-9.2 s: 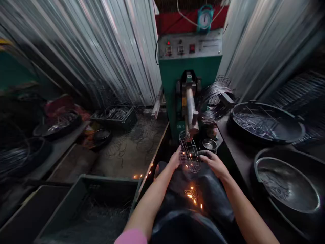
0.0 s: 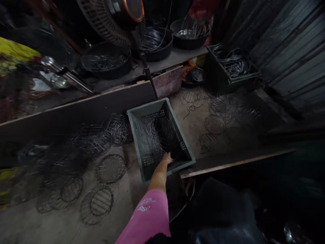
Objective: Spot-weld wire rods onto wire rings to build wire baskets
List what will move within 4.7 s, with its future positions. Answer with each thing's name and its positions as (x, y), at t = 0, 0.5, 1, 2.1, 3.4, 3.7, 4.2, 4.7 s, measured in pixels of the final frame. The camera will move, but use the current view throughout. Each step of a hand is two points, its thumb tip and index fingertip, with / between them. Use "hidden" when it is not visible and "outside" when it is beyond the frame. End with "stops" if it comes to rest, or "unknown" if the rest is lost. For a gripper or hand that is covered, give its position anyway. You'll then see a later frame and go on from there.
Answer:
round wire grid frame: hidden (171, 153) (189, 170) outside outside outside outside outside
left hand: (173, 160)/(170, 153) (171, 157)/(170, 157) (189, 181)/(179, 173) outside outside outside outside outside

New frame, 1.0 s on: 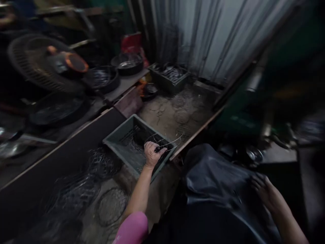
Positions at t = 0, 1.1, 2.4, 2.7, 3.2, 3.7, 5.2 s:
round wire grid frame: (164, 143) (295, 203) (279, 197) (279, 194) (291, 213) (294, 213) outside
left hand: (166, 148)/(160, 149) (227, 205)/(231, 193) (255, 176)/(246, 166) (252, 176)/(246, 167) (267, 183)/(262, 175) (273, 185)/(263, 174) outside/(324, 214)
right hand: (257, 168)/(249, 166) outside outside outside outside outside outside/(306, 193)

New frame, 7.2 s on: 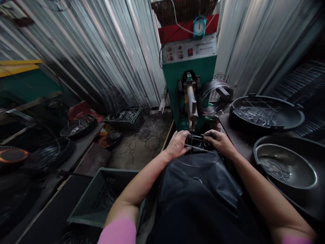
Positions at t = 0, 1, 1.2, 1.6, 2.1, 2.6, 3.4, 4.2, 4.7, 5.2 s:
round wire grid frame: (197, 144) (197, 142) (195, 144) (195, 141) (194, 135) (194, 137) (195, 136) (194, 137) (195, 136) (198, 139)
large wire ring: (197, 140) (196, 139) (195, 140) (195, 138) (193, 133) (194, 135) (194, 133) (194, 135) (195, 133) (198, 136)
left hand: (191, 148)/(192, 135) (195, 146)/(194, 133) (193, 145)/(190, 139) (192, 143)/(189, 141) (190, 136)/(188, 135) (189, 138)/(188, 137) (190, 136)/(189, 137) (191, 135)/(189, 135) (191, 135)/(189, 135) (192, 144)/(189, 138)
right hand: (203, 137)/(203, 138) (200, 142)/(198, 142) (199, 141)/(196, 141) (199, 135)/(201, 137) (197, 132)/(200, 134) (198, 134)/(201, 137) (199, 132)/(202, 135) (198, 129)/(202, 132) (202, 131)/(203, 133) (210, 138)/(209, 138)

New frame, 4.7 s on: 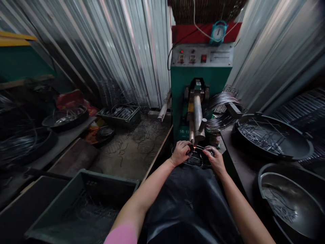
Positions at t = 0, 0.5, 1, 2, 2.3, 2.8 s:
round wire grid frame: (196, 155) (198, 159) (195, 159) (301, 213) outside outside
large wire ring: (196, 152) (199, 155) (195, 155) (301, 208) outside outside
left hand: (191, 153)/(189, 153) (192, 164)/(189, 157) (198, 185)/(200, 175) (187, 209)/(191, 195) (192, 212)/(193, 209) (192, 206)/(194, 206)
right hand: (204, 151)/(206, 153) (212, 160)/(211, 158) (206, 164)/(211, 165) unknown

